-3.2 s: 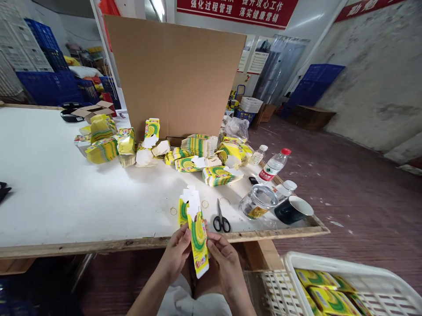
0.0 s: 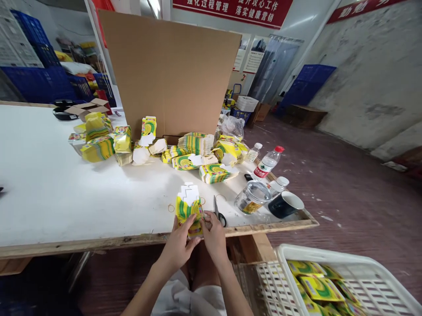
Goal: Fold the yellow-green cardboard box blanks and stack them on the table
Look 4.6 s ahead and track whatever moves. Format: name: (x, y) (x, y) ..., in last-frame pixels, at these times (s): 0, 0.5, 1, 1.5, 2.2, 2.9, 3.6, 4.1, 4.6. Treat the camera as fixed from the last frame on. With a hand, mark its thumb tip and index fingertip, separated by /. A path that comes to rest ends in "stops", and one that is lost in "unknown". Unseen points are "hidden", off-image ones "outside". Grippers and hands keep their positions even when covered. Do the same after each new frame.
yellow-green cardboard box blank: (193, 212) (198, 232) (199, 234) (205, 240) (207, 248) (209, 253) hidden hidden hidden
yellow-green cardboard box blank: hidden (186, 206) (186, 206) (186, 206) (186, 206) (186, 206) (195, 210) (202, 230) (202, 237)
left hand: (198, 237)/(199, 215) (192, 224)/(201, 220) (196, 225)/(199, 222) (202, 240)/(200, 219) (207, 245)/(209, 225) (210, 248)/(209, 225) (200, 239)/(201, 216) (193, 225)/(199, 216) (197, 227)/(201, 225)
right hand: (202, 218)/(204, 213) (207, 232)/(205, 228) (203, 236)/(202, 237) (211, 236)/(212, 221) (216, 237)/(212, 226) (213, 240)/(212, 225) (216, 228)/(218, 223) (209, 233)/(207, 229) (202, 242)/(202, 242)

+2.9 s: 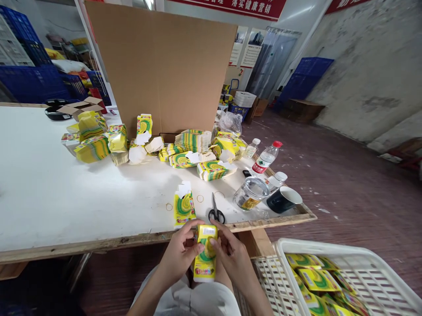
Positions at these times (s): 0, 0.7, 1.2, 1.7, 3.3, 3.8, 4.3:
yellow-green cardboard box blank: (185, 205) (191, 208) (197, 230) (197, 236) (206, 249) (307, 252) hidden
yellow-green cardboard box blank: hidden hidden (182, 205) (182, 205) (182, 205) (182, 205) (193, 211)
left hand: (207, 246)/(207, 223) (198, 236)/(199, 214) (190, 224)/(196, 214) (195, 226)/(198, 223) (202, 245)/(204, 221) (193, 229)/(193, 210) (192, 230)/(191, 212)
right hand: (211, 238)/(210, 222) (214, 226)/(216, 220) (207, 231)/(205, 226) (200, 240)/(200, 239) (209, 236)/(209, 223) (288, 247)/(294, 240) (201, 213)/(203, 209)

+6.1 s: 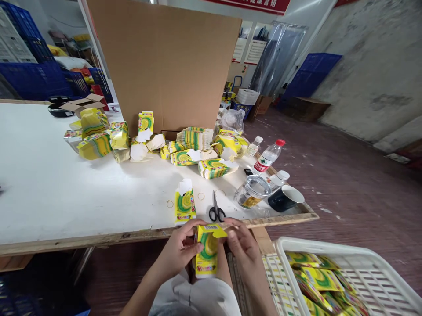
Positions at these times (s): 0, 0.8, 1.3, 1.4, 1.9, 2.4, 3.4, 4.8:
yellow-green cardboard box blank: (208, 249) (205, 249) (373, 278) hidden hidden hidden hidden hidden
yellow-green cardboard box blank: (185, 204) (185, 204) (188, 204) (191, 205) (199, 223) (195, 228) (209, 255) hidden
left hand: (205, 247)/(207, 224) (206, 244)/(206, 222) (195, 229)/(197, 209) (197, 233)/(200, 212) (188, 217)/(191, 207) (192, 219)/(198, 217) (206, 248)/(206, 222) (190, 227)/(194, 209)

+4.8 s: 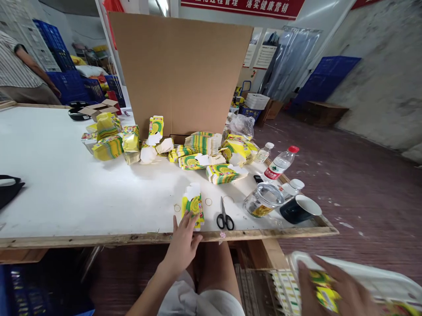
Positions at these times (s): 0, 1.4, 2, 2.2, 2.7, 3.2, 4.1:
yellow-green cardboard box blank: (193, 208) (195, 226) (199, 231) (203, 235) (212, 257) (206, 251) hidden
left hand: (197, 234)/(202, 215) (189, 223)/(199, 217) (199, 227)/(195, 213) (202, 234)/(194, 212) (212, 254)/(206, 221) (206, 250)/(210, 223) (200, 233)/(201, 214)
right hand: (296, 261)/(300, 252) (205, 230)/(203, 226) (205, 233)/(204, 236) (210, 235)/(213, 220) (224, 236)/(223, 225) (210, 239)/(213, 225) unknown

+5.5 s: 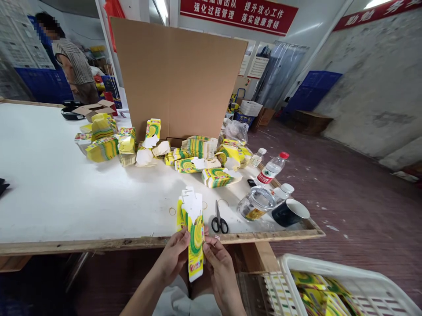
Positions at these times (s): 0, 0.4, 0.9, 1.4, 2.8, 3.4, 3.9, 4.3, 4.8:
yellow-green cardboard box blank: (196, 238) (199, 240) (206, 260) (206, 260) hidden hidden hidden hidden hidden
yellow-green cardboard box blank: hidden hidden (190, 213) (190, 213) (192, 217) (200, 227) (197, 239) (199, 240) (201, 245)
left hand: (192, 230)/(202, 227) (197, 232)/(200, 227) (205, 261)/(205, 235) (207, 259)/(208, 234) (194, 234)/(195, 217) (190, 226)/(188, 211) (194, 234)/(203, 224) (196, 230)/(201, 230) (199, 245)/(196, 216)
right hand: (205, 242)/(203, 238) (205, 245)/(204, 246) (216, 249)/(214, 237) (229, 243)/(223, 236) unknown

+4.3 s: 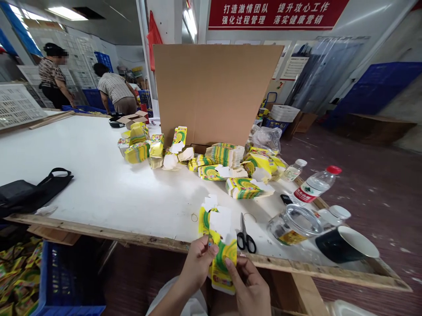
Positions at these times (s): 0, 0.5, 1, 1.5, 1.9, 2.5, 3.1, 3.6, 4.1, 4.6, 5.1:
yellow-green cardboard box blank: (223, 254) (226, 260) (233, 281) (230, 275) (229, 274) hidden hidden hidden hidden hidden hidden
yellow-green cardboard box blank: (206, 220) (206, 220) (206, 220) (206, 220) (206, 220) (206, 220) (211, 219) (217, 225) (218, 246) (222, 246) (233, 279)
left hand: (221, 243)/(225, 243) (224, 259)/(220, 227) (230, 284)/(225, 243) (230, 268)/(231, 243) (230, 269)/(231, 241) (220, 249)/(222, 228) (218, 245)/(215, 227) (202, 230)/(200, 219) (213, 238)/(220, 235) (218, 243)/(211, 224) (228, 274)/(225, 245)
right hand: (226, 261)/(225, 260) (236, 262)/(240, 240) (244, 265)/(243, 257) (235, 259)/(235, 245) (234, 260)/(237, 244) (323, 297)/(323, 290) (222, 231)/(221, 235) (229, 237)/(226, 237) (224, 255)/(220, 250) (225, 259)/(225, 251) (241, 256)/(237, 262)

